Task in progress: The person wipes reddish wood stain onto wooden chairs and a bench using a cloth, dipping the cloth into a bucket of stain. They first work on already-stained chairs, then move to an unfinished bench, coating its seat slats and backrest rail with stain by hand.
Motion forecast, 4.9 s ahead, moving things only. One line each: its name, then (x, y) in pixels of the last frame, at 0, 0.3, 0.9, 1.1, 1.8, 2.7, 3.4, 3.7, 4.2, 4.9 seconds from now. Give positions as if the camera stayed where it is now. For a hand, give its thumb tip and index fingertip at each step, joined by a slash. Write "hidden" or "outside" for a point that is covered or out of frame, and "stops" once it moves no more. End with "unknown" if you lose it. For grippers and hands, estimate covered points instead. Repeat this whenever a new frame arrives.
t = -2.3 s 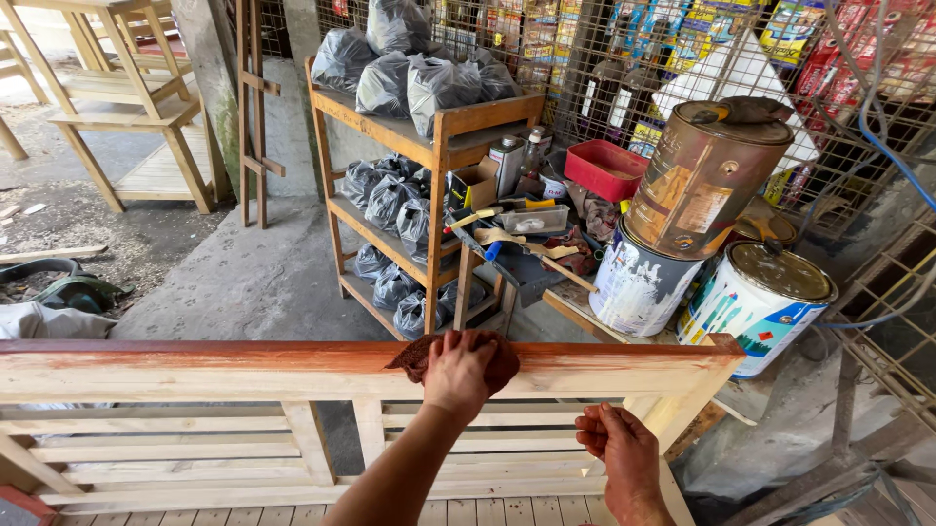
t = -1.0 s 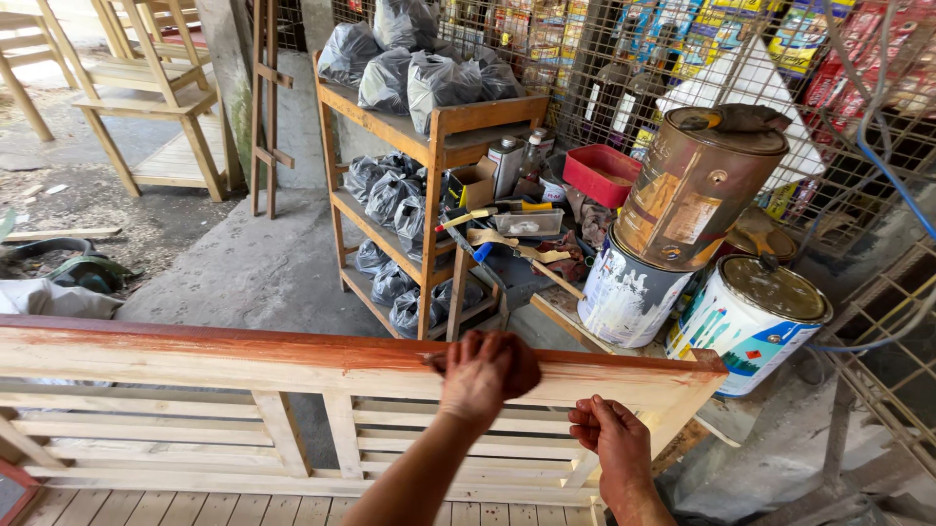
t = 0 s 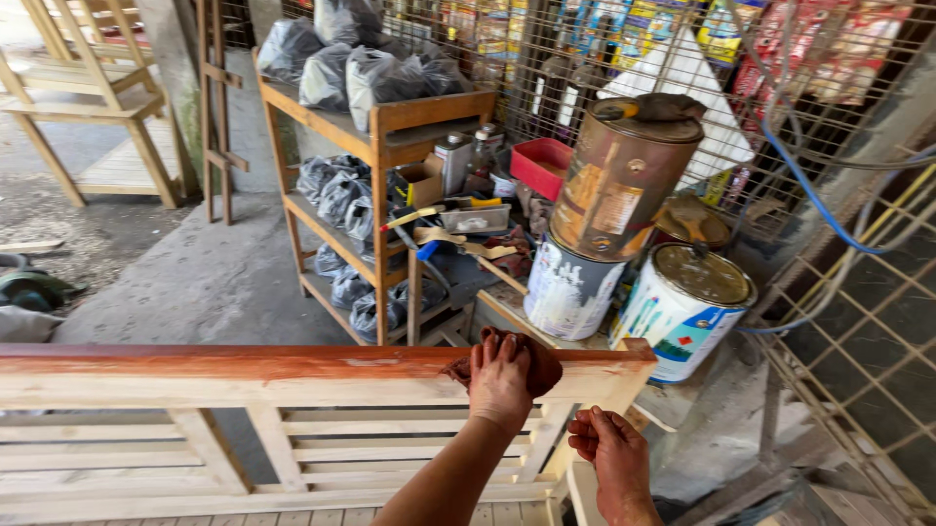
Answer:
reddish-brown stain-soaked cloth: (518, 365) (590, 356) (644, 358) (639, 369) (629, 370) (443, 383) (321, 381) (448, 376) (428, 374) (168, 366)
left hand: (521, 380)/(526, 351) (589, 368)/(585, 348) (650, 361)/(641, 353) (641, 375)/(640, 363) (639, 376)/(628, 343) (435, 406)/(472, 374) (325, 414)/(352, 360) (448, 402)/(478, 355) (422, 400)/(458, 364) (181, 397)/(191, 342)
right hand: (597, 410)/(581, 418) (643, 422)/(625, 427) (675, 431)/(656, 436) (663, 436)/(646, 442) (662, 438)/(645, 444) (558, 421)/(543, 428) (491, 433)/(477, 443) (519, 433)/(504, 442) (509, 460)/(494, 468) (360, 478)/(343, 484)

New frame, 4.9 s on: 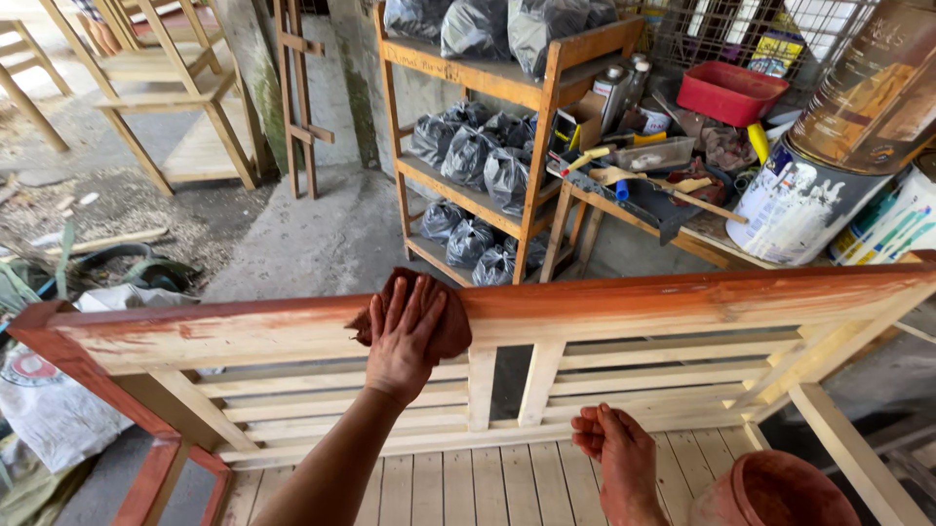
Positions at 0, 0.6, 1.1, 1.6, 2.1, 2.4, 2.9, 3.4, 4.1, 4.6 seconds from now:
reddish-brown stain-soaked cloth: (420, 317) (542, 304) (544, 303) (553, 293) (568, 275) (535, 278) (344, 277) (245, 268) (251, 270) (186, 269)
left hand: (433, 345)/(439, 293) (579, 343)/(562, 269) (580, 344)/(573, 290) (577, 331)/(587, 286) (582, 318)/(602, 260) (555, 308)/(570, 261) (368, 302)/(353, 255) (278, 271)/(211, 243) (270, 282)/(229, 245) (211, 273)/(139, 237)
right hand: (606, 409)/(586, 415) (720, 349)/(675, 329) (748, 357)/(702, 326) (730, 391)/(691, 339) (657, 407)/(630, 350) (594, 373)/(573, 320) (491, 310)/(487, 274) (492, 282)/(495, 247) (411, 292)/(420, 255) (399, 289)/(417, 252)

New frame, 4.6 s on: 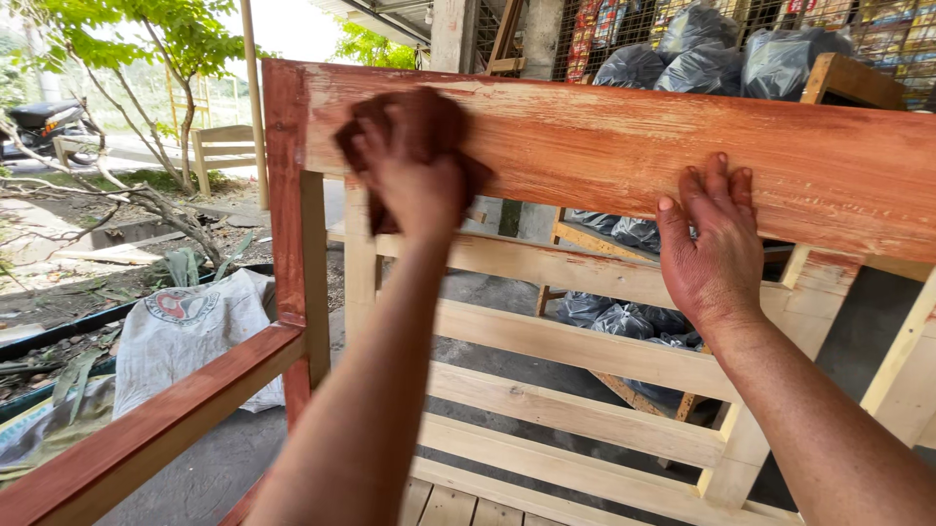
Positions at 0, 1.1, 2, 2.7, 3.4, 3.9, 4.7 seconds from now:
reddish-brown stain-soaked cloth: (415, 150) (419, 143) (545, 152) (400, 154) (682, 177) (555, 151) (313, 128)
left hand: (434, 163)/(398, 96) (433, 166)/(412, 97) (575, 202)/(558, 135) (411, 182)/(396, 121) (687, 229)/(709, 144) (558, 193)/(570, 120) (310, 145)/(277, 105)
right hand: (662, 201)/(685, 175) (583, 200)/(599, 172) (660, 144)/(677, 103) (710, 200)/(733, 163) (833, 230)/(838, 209) (688, 203)/(710, 169) (624, 216)/(646, 180)

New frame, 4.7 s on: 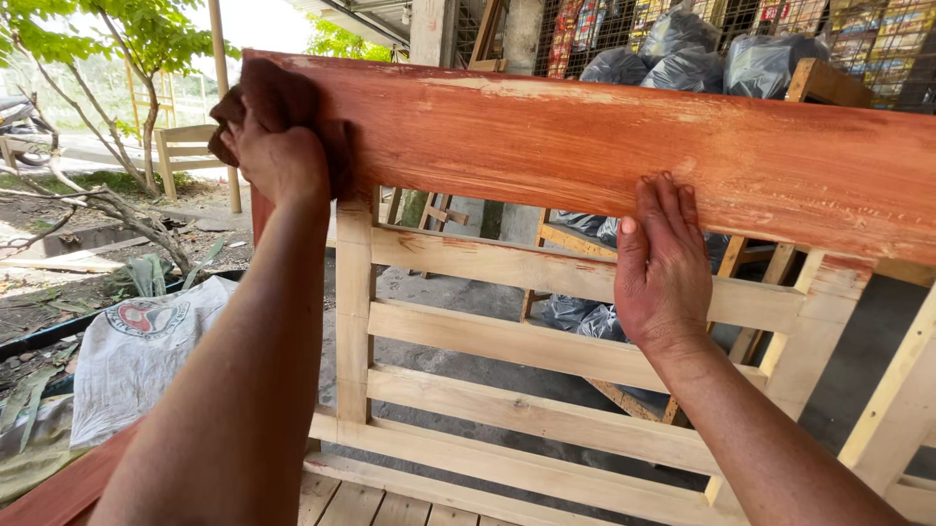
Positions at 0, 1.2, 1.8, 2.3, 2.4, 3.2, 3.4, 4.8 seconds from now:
reddish-brown stain-soaked cloth: (284, 124) (821, 233) (428, 170) (721, 250) (764, 280) (564, 262) (711, 282) (775, 302)
left hand: (281, 143)/(243, 98) (833, 270)/(879, 225) (459, 195)/(436, 127) (725, 302)/(734, 256) (782, 323)/(788, 273) (593, 282)/(582, 261) (771, 306)/(726, 288) (781, 307)/(781, 291)
right hand: (626, 219)/(645, 181) outside (876, 272)/(864, 248) (878, 274)/(849, 252) (889, 272)/(863, 249) (869, 273)/(850, 269) (874, 271)/(854, 272) (891, 277)/(853, 286)

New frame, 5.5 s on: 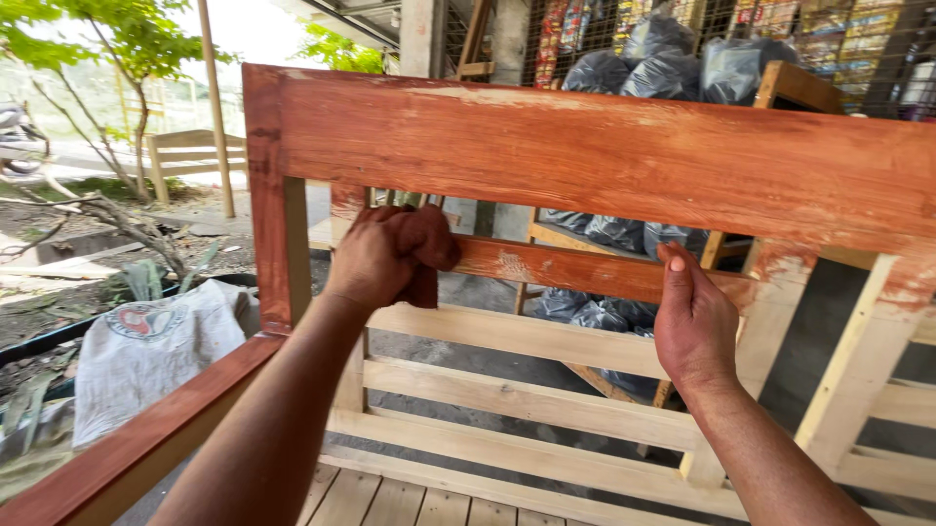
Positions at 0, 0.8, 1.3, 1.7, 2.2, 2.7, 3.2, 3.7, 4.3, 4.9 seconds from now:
reddish-brown stain-soaked cloth: (418, 248) (715, 281) (704, 286) (705, 288) (465, 259) (529, 262) (418, 236) (523, 252) (476, 250) (444, 263)
left hand: (422, 250)/(420, 214) (787, 280)/(752, 280) (744, 297)/(737, 274) (730, 312)/(744, 276) (473, 260)/(464, 225) (546, 274)/(536, 243) (434, 226)/(425, 219) (543, 259)/(527, 240) (496, 238)/(480, 222) (458, 252)/(446, 239)
right hand: (678, 257)/(669, 248) (876, 255)/(845, 249) (827, 262)/(803, 253) (795, 266)/(789, 254) (672, 260)/(662, 249) (636, 252)/(629, 265) (618, 257)/(613, 260) (592, 259)/(591, 256) (632, 251)/(624, 255) (545, 289)/(561, 295)

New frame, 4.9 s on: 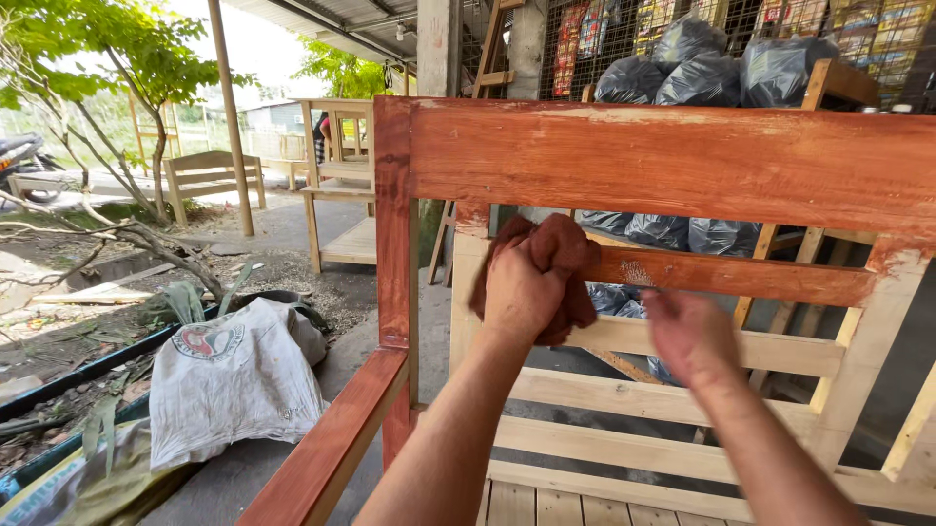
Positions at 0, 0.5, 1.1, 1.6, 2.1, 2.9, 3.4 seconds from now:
reddish-brown stain-soaked cloth: (548, 270) (554, 390) (546, 352) (534, 353) (528, 317) stops
left hand: (565, 260)/(546, 248) (551, 309)/(506, 307) (565, 270)/(557, 270) (537, 232)/(527, 233) (476, 262)/(455, 245) (471, 268)/(456, 249) (476, 278)/(457, 250)
right hand: (642, 291)/(650, 295) (584, 291)/(576, 306) (576, 321)/(566, 315) (544, 303)/(544, 294) (511, 237)/(515, 232) (501, 268)/(507, 241) (485, 264)/(504, 237)

